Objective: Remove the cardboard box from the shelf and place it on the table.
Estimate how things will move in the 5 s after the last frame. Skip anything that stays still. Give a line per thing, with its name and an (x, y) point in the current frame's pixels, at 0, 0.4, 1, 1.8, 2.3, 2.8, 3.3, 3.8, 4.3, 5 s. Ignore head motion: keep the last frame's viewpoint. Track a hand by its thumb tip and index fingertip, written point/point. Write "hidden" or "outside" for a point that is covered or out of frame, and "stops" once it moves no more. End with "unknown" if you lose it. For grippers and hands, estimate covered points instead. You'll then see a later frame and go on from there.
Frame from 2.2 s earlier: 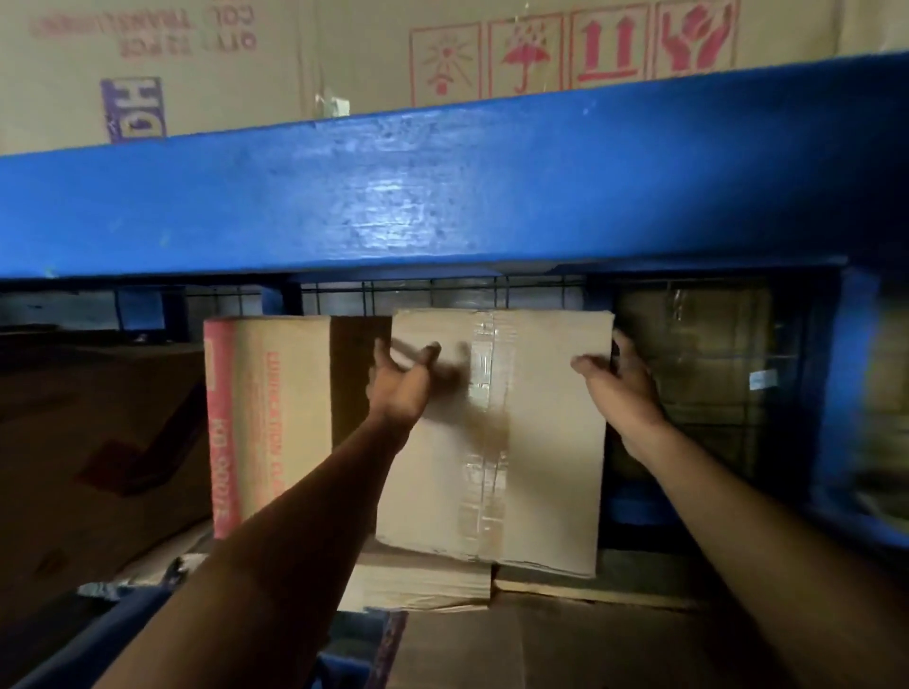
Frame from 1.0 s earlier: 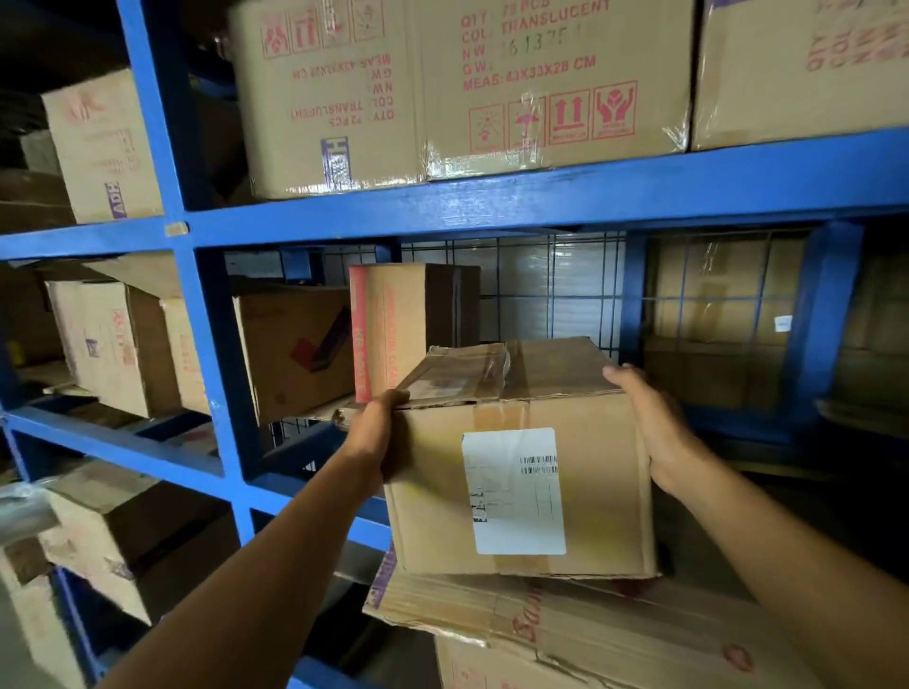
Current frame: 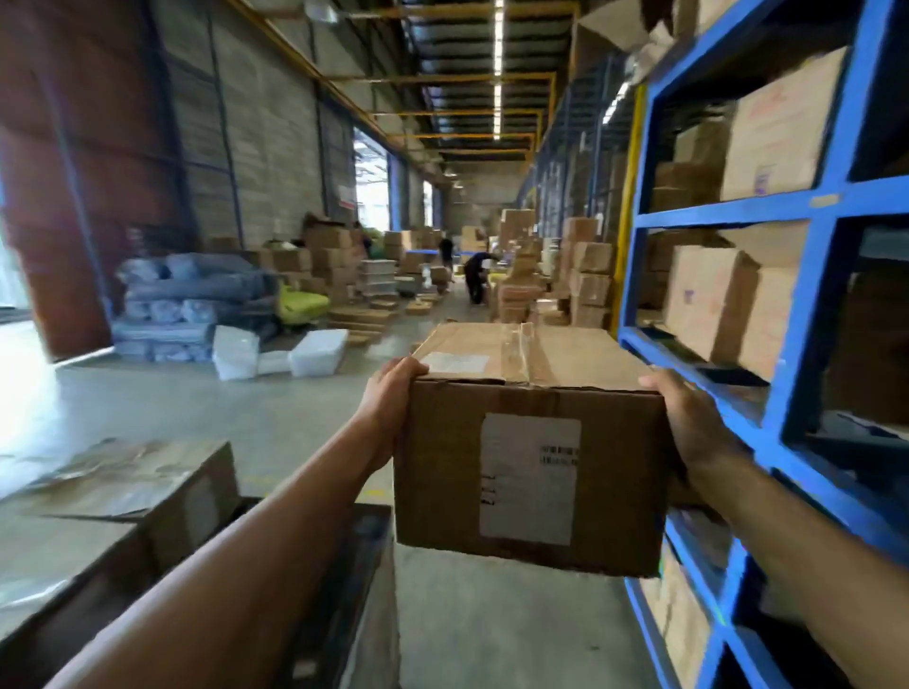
brown-taped cardboard box with two white labels: (530, 448) (203, 433) (40, 458) outside outside stops
left hand: (426, 365)/(438, 377) (42, 376)/(64, 380) outside outside (95, 438)/(75, 426) (548, 379)/(548, 367) outside outside outside outside
right hand: (642, 374)/(632, 393) (297, 350)/(287, 366) (115, 379)/(92, 375) (87, 429)/(61, 422) (192, 420)/(188, 407) (584, 396)/(580, 377) outside outside outside outside

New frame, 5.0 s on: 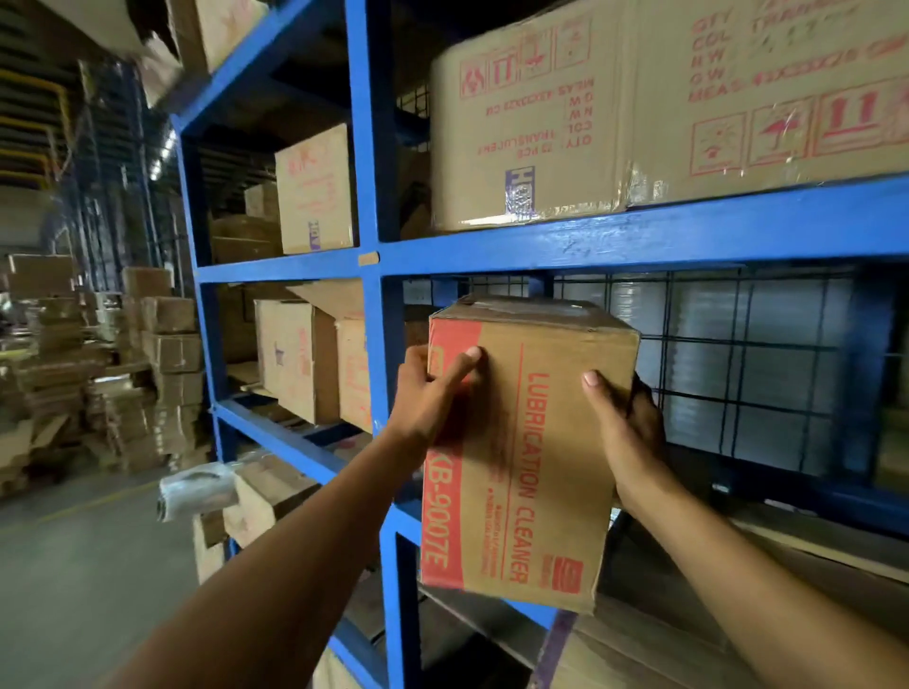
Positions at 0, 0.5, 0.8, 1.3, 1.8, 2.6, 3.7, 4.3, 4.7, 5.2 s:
red-striped lubrication cleaner cardboard box: (525, 455) (286, 568) outside hidden hidden hidden hidden hidden hidden hidden
left hand: (478, 349)/(454, 357) (82, 447)/(147, 463) outside unknown
right hand: (585, 375)/(588, 372) (325, 474)/(329, 476) outside unknown

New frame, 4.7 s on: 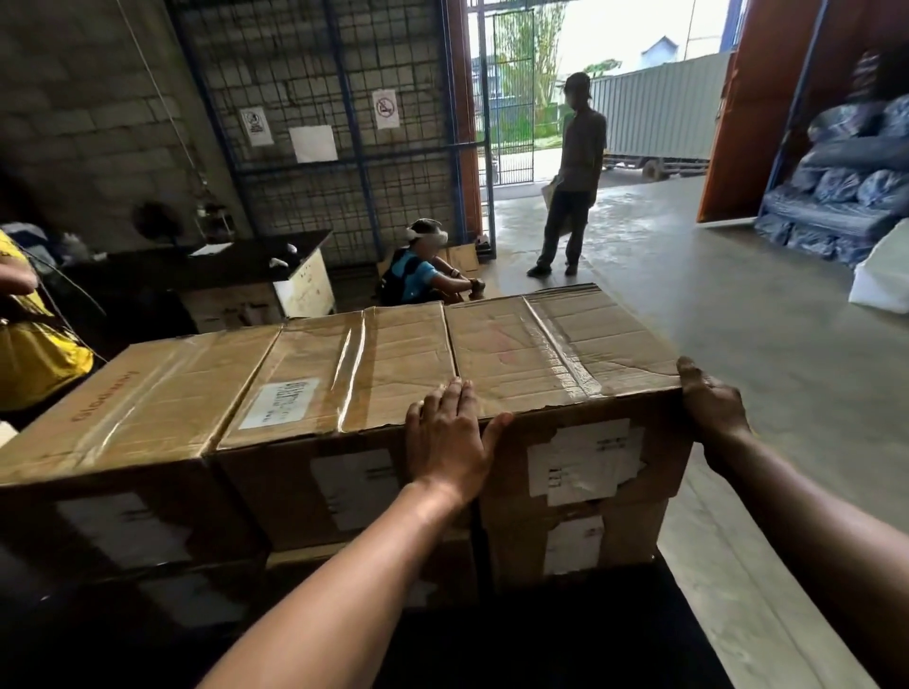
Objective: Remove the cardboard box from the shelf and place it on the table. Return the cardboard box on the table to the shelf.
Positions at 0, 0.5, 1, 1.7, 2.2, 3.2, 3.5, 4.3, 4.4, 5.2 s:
red-striped lubrication cleaner cardboard box: (568, 401) (592, 400) stops
Glodway cardboard box with white label over a diamond mark: (142, 443) (142, 443) (77, 469) (6, 511) outside hidden hidden hidden hidden hidden
left hand: (512, 405)/(466, 379) (304, 425)/(293, 387) outside outside outside unknown
right hand: (681, 354)/(667, 377) (384, 408)/(391, 378) (127, 504)/(180, 451) (69, 479)/(70, 459) outside unknown

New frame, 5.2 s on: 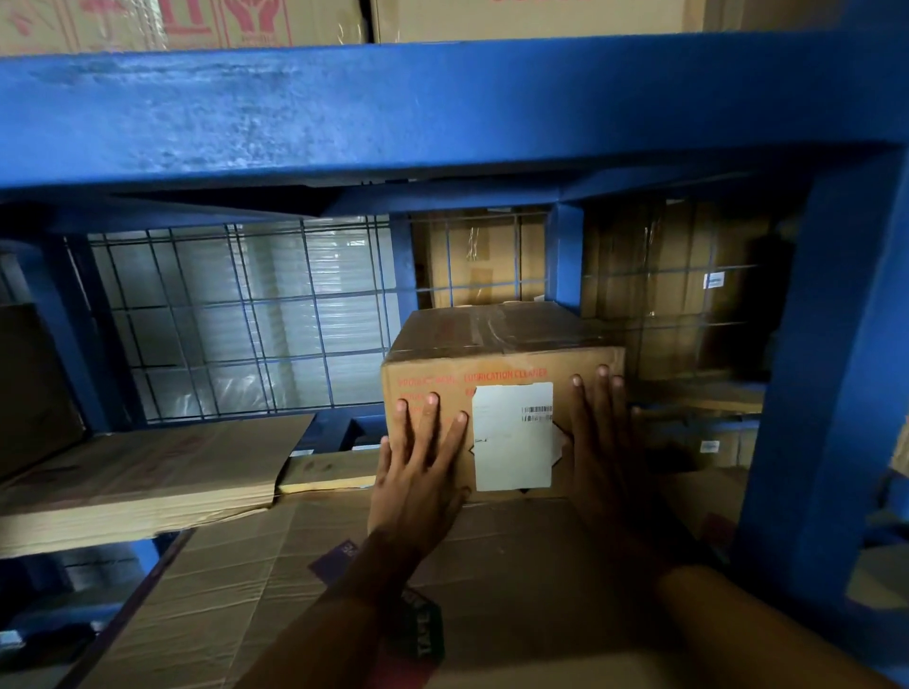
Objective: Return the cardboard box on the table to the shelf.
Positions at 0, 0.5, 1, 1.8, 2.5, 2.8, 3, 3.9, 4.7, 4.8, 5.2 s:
Glodway cardboard box with white label over a diamond mark: (503, 403) (493, 383) (484, 412) stops
left hand: (470, 492)/(454, 412) (472, 475)/(459, 397) (288, 566)/(245, 476) unknown
right hand: (567, 434)/(581, 383) (547, 441)/(558, 384) (326, 523)/(309, 459) unknown

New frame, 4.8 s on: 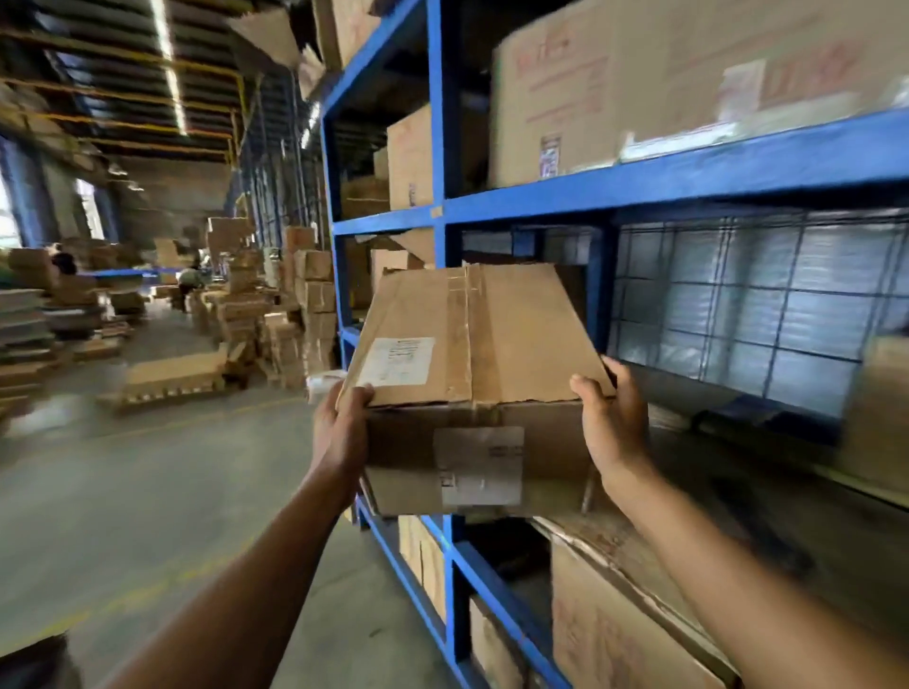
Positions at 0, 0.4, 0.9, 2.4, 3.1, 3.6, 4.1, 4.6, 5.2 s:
brown-taped cardboard box with two white labels: (476, 392) (648, 382) (688, 376) hidden hidden hidden hidden hidden hidden
red-striped lubrication cleaner cardboard box: outside outside outside outside outside outside outside outside (232, 401)
left hand: (367, 388)/(381, 382) (564, 339)/(571, 346) (645, 348)/(607, 311) (373, 397)/(359, 366) outside outside outside outside (131, 400)/(152, 414)
right hand: (572, 376)/(588, 356) (757, 376)/(782, 366) (707, 403)/(745, 364) (401, 377)/(396, 353) outside outside outside outside (306, 366)/(338, 352)

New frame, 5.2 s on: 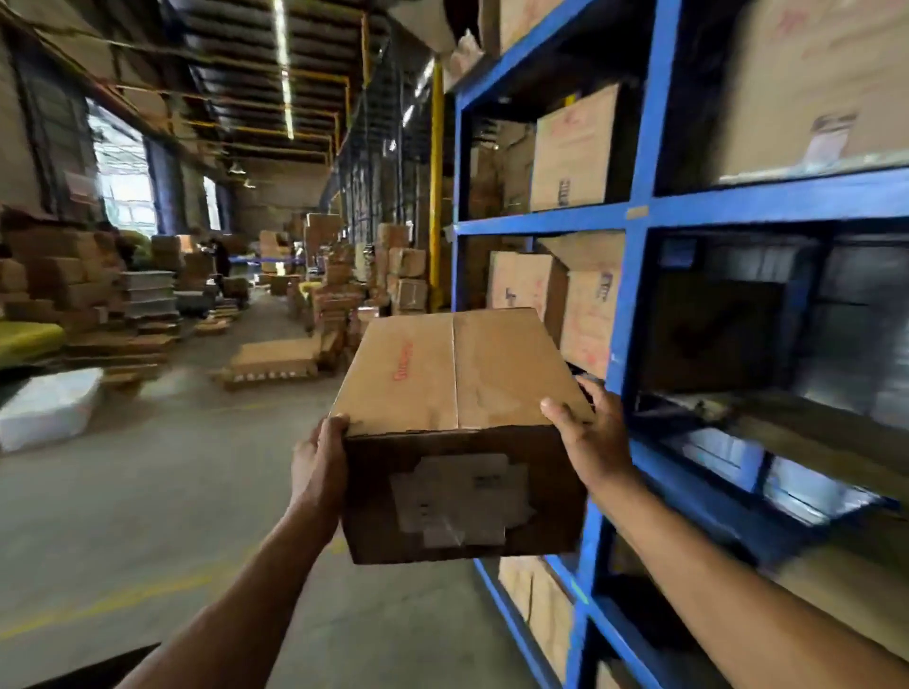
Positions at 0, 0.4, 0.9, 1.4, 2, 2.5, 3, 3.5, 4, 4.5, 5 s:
red-striped lubrication cleaner cardboard box: (462, 436) (813, 486) (798, 399) (771, 351) (808, 361) (809, 369) hidden hidden hidden hidden hidden
left hand: (342, 418)/(362, 436) (609, 406)/(626, 432) (715, 349)/(716, 360) (764, 349)/(713, 302) (768, 407)/(786, 359) (635, 371)/(632, 371) (180, 505)/(158, 495) outside outside outside outside
right hand: (539, 399)/(562, 381) outside outside (789, 408)/(813, 362) (835, 424)/(874, 387) (664, 365)/(657, 353) (236, 474)/(223, 454) outside outside outside (53, 464)/(74, 458)

